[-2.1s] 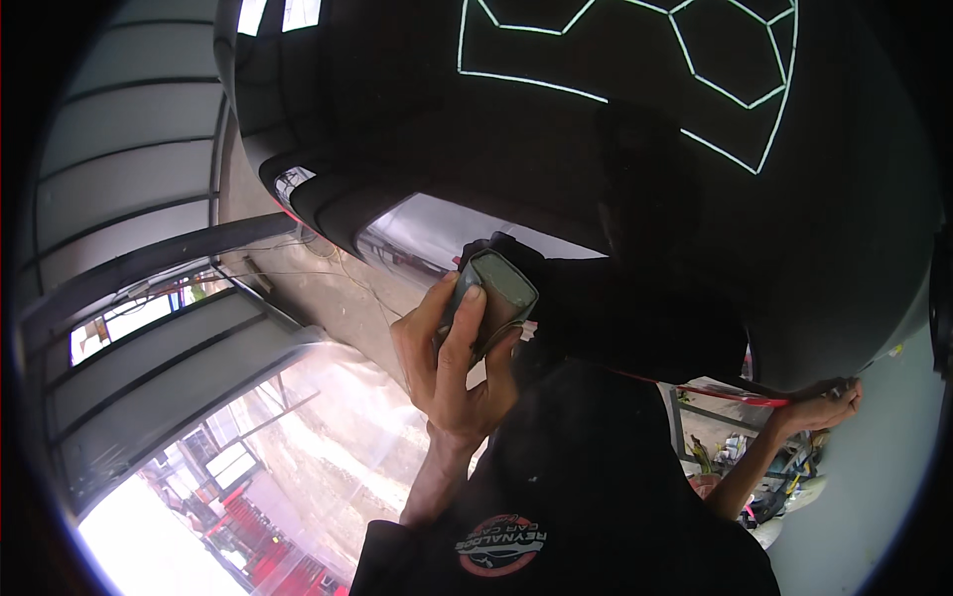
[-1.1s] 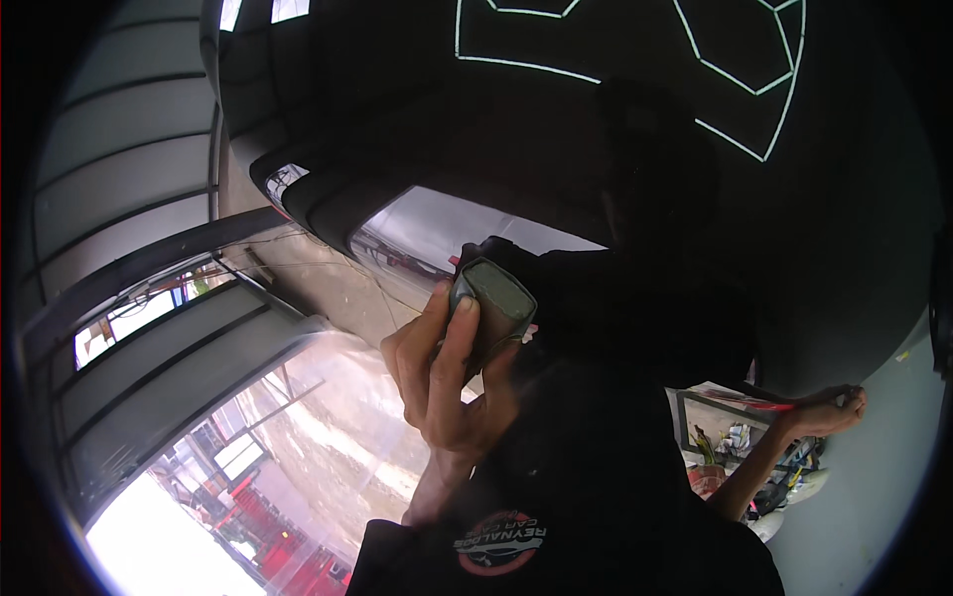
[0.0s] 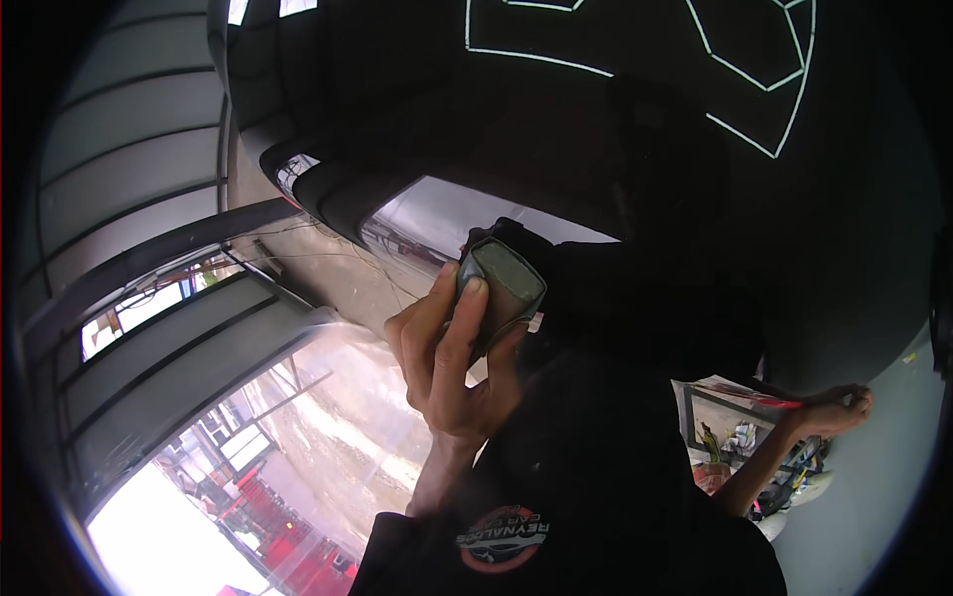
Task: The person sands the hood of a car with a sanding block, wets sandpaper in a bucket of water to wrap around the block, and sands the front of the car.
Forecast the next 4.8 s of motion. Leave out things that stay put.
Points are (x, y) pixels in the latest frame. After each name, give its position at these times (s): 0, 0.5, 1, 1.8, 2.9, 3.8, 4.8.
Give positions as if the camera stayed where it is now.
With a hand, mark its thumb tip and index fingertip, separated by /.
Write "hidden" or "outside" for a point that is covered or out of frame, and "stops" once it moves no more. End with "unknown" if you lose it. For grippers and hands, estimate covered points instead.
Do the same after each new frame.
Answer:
sanding block: (497, 292) (498, 287) (502, 294) (499, 305) (501, 303) (498, 283) (431, 345)
dark gray sandpaper piece: (469, 271) (469, 266) (473, 273) (472, 285) (475, 280) (470, 246) (441, 357)
left hand: (498, 324)/(469, 286) (493, 319)/(466, 280) (496, 324)/(471, 285) (504, 328)/(469, 293) (504, 327)/(473, 289) (505, 292)/(467, 255) (445, 360)/(410, 334)
right hand: (856, 388)/(860, 382) (861, 397)/(862, 381) (855, 390)/(859, 383) (861, 399)/(862, 376) (855, 387)/(859, 375) (866, 384)/(867, 360) (574, 181)/(645, 163)

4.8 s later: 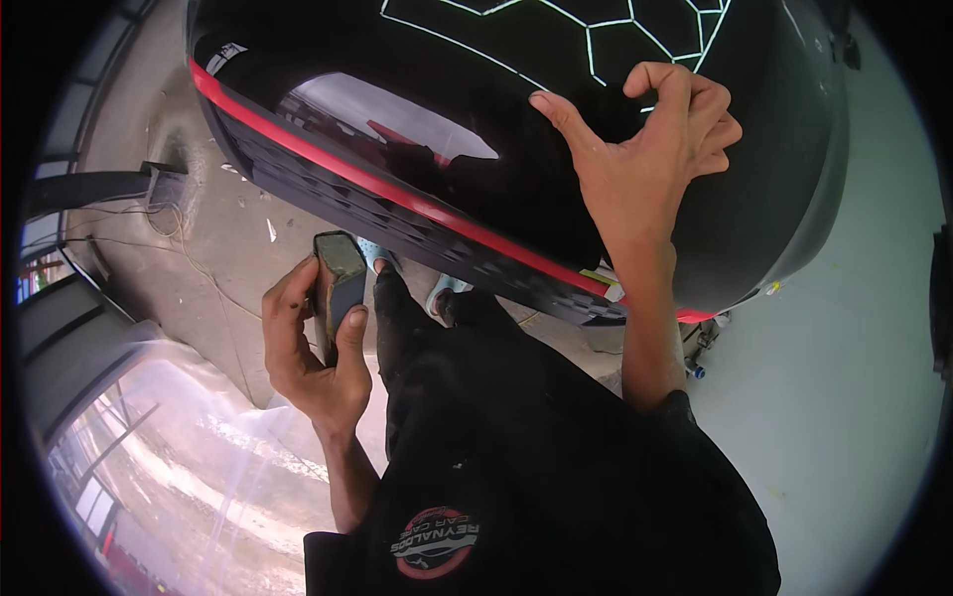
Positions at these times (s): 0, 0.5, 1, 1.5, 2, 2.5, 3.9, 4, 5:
sanding block: (337, 280) (322, 278) (336, 293) (307, 308) (265, 289) (295, 272) (441, 176) (440, 175) (466, 191)
dark gray sandpaper piece: (348, 297) (331, 292) (344, 306) (316, 316) (271, 302) (302, 288) (411, 151) (412, 151) (436, 171)
left hand: (352, 302)/(312, 263) (339, 294)/(299, 257) (349, 310)/(309, 278) (324, 320)/(287, 295) (281, 305)/(245, 277) (311, 292)/(271, 251) (434, 207)/(423, 139) (433, 208)/(424, 140) (460, 222)/(446, 156)
right hand: (549, 102)/(627, 90) (507, 170)/(601, 80) (657, 225)/(631, 177) (625, 177)/(574, 105) (599, 168)/(532, 84) (493, 280)/(471, 264) (770, 349)/(758, 318) stops

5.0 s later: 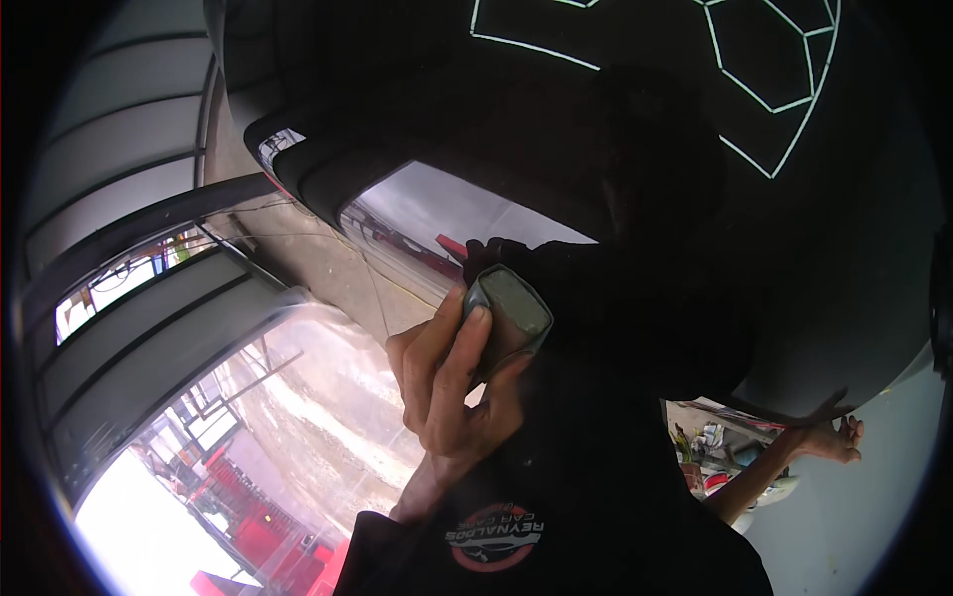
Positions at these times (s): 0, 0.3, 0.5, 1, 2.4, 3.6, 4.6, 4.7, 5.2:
sanding block: (506, 317) (510, 305) (510, 315) (507, 313) (507, 312) (507, 313) (501, 312) (498, 312) (400, 321)
dark gray sandpaper piece: (476, 298) (477, 287) (480, 297) (476, 295) (476, 294) (478, 293) (471, 290) (469, 289) (421, 344)
left hand: (509, 335)/(475, 298) (516, 328)/(483, 297) (516, 330)/(484, 301) (516, 328)/(481, 297) (504, 332)/(469, 297) (503, 336)/(469, 300) (497, 335)/(466, 298) (498, 334)/(469, 296) (429, 340)/(371, 311)
right hand: (855, 456)/(856, 413) (856, 454)/(856, 412) (856, 454)/(855, 413) (856, 454)/(855, 413) (858, 451)/(855, 409) (857, 450)/(855, 409) (854, 451)/(855, 407) (853, 451)/(856, 406) (868, 432)/(863, 409)

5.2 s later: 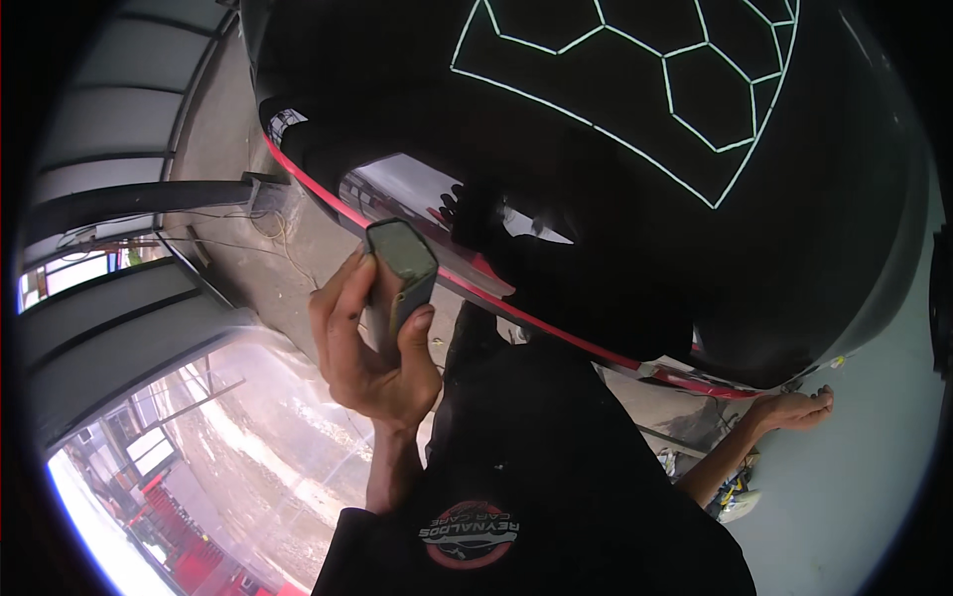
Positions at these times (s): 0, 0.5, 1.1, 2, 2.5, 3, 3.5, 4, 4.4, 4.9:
sanding block: (398, 273) (364, 320) (355, 315) (427, 404) (425, 415) (396, 393) (372, 357) (422, 391) (510, 432) (528, 429)
dark gray sandpaper piece: (415, 297) (379, 332) (367, 326) (429, 400) (427, 411) (397, 383) (377, 344) (449, 397) (617, 507) hidden
left hand: (421, 298)/(375, 256) (374, 335)/(343, 307) (362, 333)/(332, 300) (429, 404)/(421, 394) (424, 414)/(416, 406) (397, 385)/(391, 380) (367, 340)/(377, 335) (445, 367)/(466, 387) (543, 423)/(537, 425) (554, 426)/(550, 415)
right hand: (832, 397)/(821, 381) (557, 177)/(636, 142) (544, 198)/(619, 129) (537, 516)/(496, 473) (541, 477)/(508, 434) (462, 373)/(453, 367) (405, 379)/(405, 360) (468, 412)/(473, 406) (627, 510)/(619, 511) (634, 513)/(631, 512)

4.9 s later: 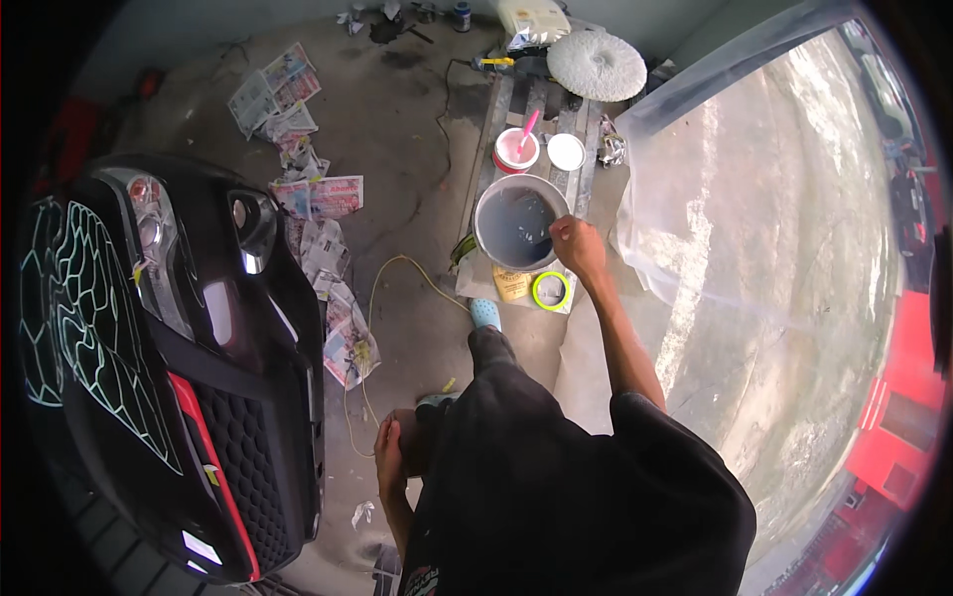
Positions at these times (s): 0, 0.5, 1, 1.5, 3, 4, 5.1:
sanding block: (405, 441) (413, 445) (409, 423) (418, 372) (497, 239) (512, 255) hidden
gray-green sandpaper with yellow backing: hidden hidden (528, 229) (513, 232) (506, 235) (517, 249) hidden
left hand: (392, 419)/(399, 412) (401, 427)/(400, 417) (402, 402)/(394, 389) (421, 351)/(417, 332) (504, 241)/(495, 216) (495, 244)/(508, 242) (392, 384)/(390, 389)
right hand: (550, 225)/(556, 226) (515, 213)/(516, 205) (527, 213)/(530, 207) (512, 219)/(523, 225) (516, 240)/(512, 242) (514, 267)/(541, 238) (494, 268)/(489, 258)

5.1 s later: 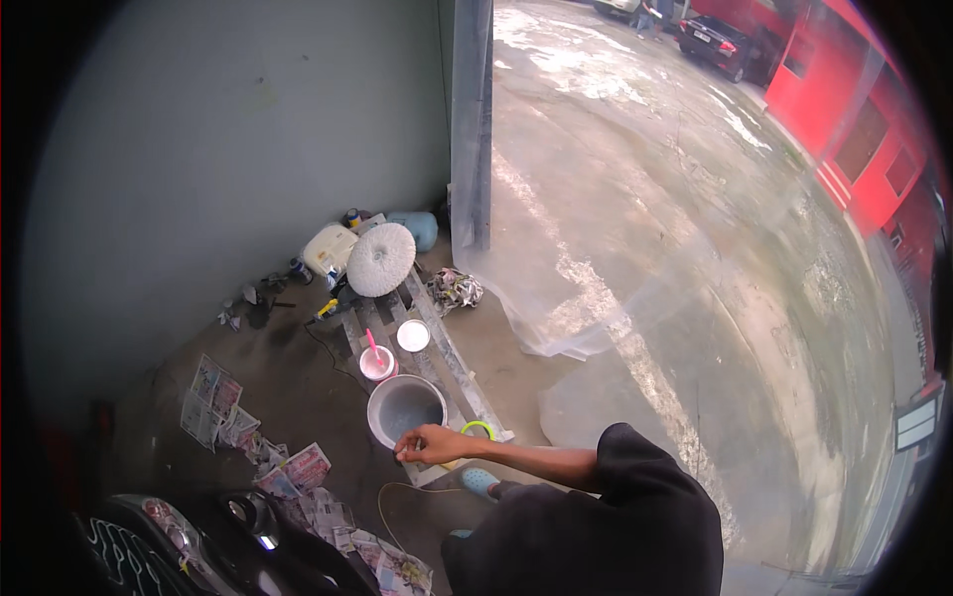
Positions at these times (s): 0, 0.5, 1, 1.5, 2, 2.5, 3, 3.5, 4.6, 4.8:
left hand: (433, 577)/(435, 581) (562, 595)/outside outside outside unknown
right hand: (401, 458)/(400, 453) (426, 562)/(430, 551) (456, 561)/(452, 547) (444, 557)/(453, 542) (412, 549)/(421, 546) (418, 561)/(425, 557) (447, 531)/(445, 530) (443, 538)/(443, 536) (432, 540)/(436, 536) (417, 551)/(425, 549)

